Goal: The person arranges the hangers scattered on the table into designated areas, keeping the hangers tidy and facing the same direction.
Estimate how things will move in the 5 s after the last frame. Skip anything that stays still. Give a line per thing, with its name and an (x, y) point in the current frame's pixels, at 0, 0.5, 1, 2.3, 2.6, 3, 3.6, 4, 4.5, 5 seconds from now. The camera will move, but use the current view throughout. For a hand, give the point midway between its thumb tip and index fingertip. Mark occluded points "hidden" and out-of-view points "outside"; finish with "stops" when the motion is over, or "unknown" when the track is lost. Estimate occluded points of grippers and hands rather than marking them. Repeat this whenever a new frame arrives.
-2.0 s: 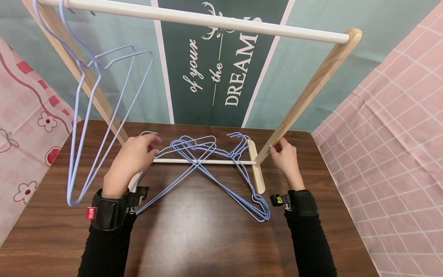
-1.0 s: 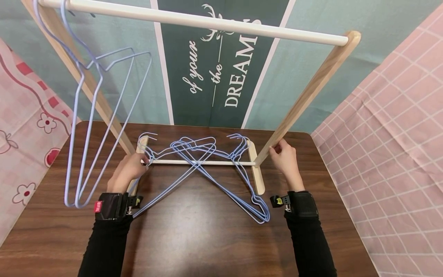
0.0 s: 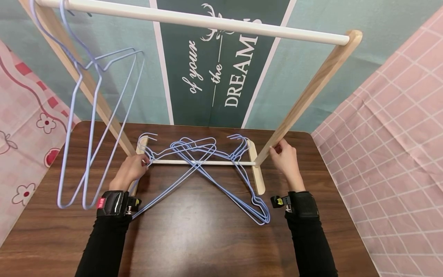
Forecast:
light blue wire hanger: (167, 169) (168, 170) (168, 170) (173, 175) (173, 169) (171, 163) (169, 157) (165, 151) (162, 147) (156, 146)
left hand: (148, 166) (147, 167) (147, 169) (156, 171) (158, 169) (156, 161) (154, 154) (151, 147) (147, 141) (141, 136)

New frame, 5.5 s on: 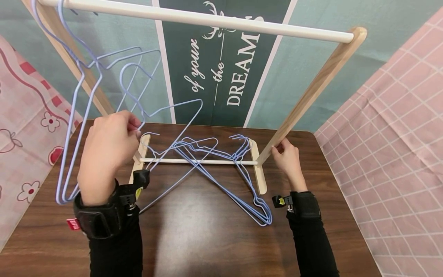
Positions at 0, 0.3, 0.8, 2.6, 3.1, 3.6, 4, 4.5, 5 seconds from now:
light blue wire hanger: (152, 139) (146, 134) (132, 125) hidden hidden hidden (115, 108) stops
left hand: (136, 128) (128, 117) (116, 104) unknown

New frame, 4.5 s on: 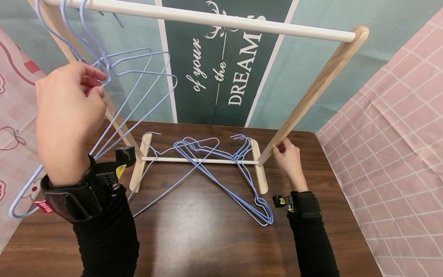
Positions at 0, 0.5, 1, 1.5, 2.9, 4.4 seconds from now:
light blue wire hanger: (117, 108) (120, 106) (126, 104) stops
left hand: (98, 80) (102, 80) (103, 83) (101, 81) (138, 99) (154, 149)

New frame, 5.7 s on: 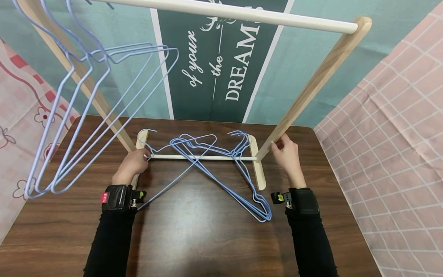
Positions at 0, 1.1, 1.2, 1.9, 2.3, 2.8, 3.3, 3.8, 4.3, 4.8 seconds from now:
light blue wire hanger: (168, 167) (167, 168) (166, 168) (167, 169) (168, 167) (172, 162) (172, 158) (170, 151) (167, 144) (167, 138)
left hand: (148, 160) (148, 161) (148, 161) (147, 161) (149, 158) (153, 157) (155, 155) (153, 149) (151, 141) (149, 133)

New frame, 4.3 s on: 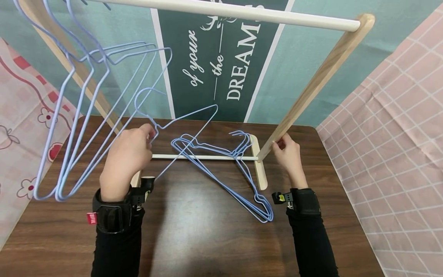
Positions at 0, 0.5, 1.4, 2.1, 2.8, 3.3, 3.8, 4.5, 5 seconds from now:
light blue wire hanger: (167, 144) (167, 138) (161, 124) (143, 109) (128, 95) (126, 89) (129, 100) stops
left hand: (151, 141) (149, 133) (140, 115) (118, 95) (103, 85) (102, 76) (108, 81) (111, 81) unknown

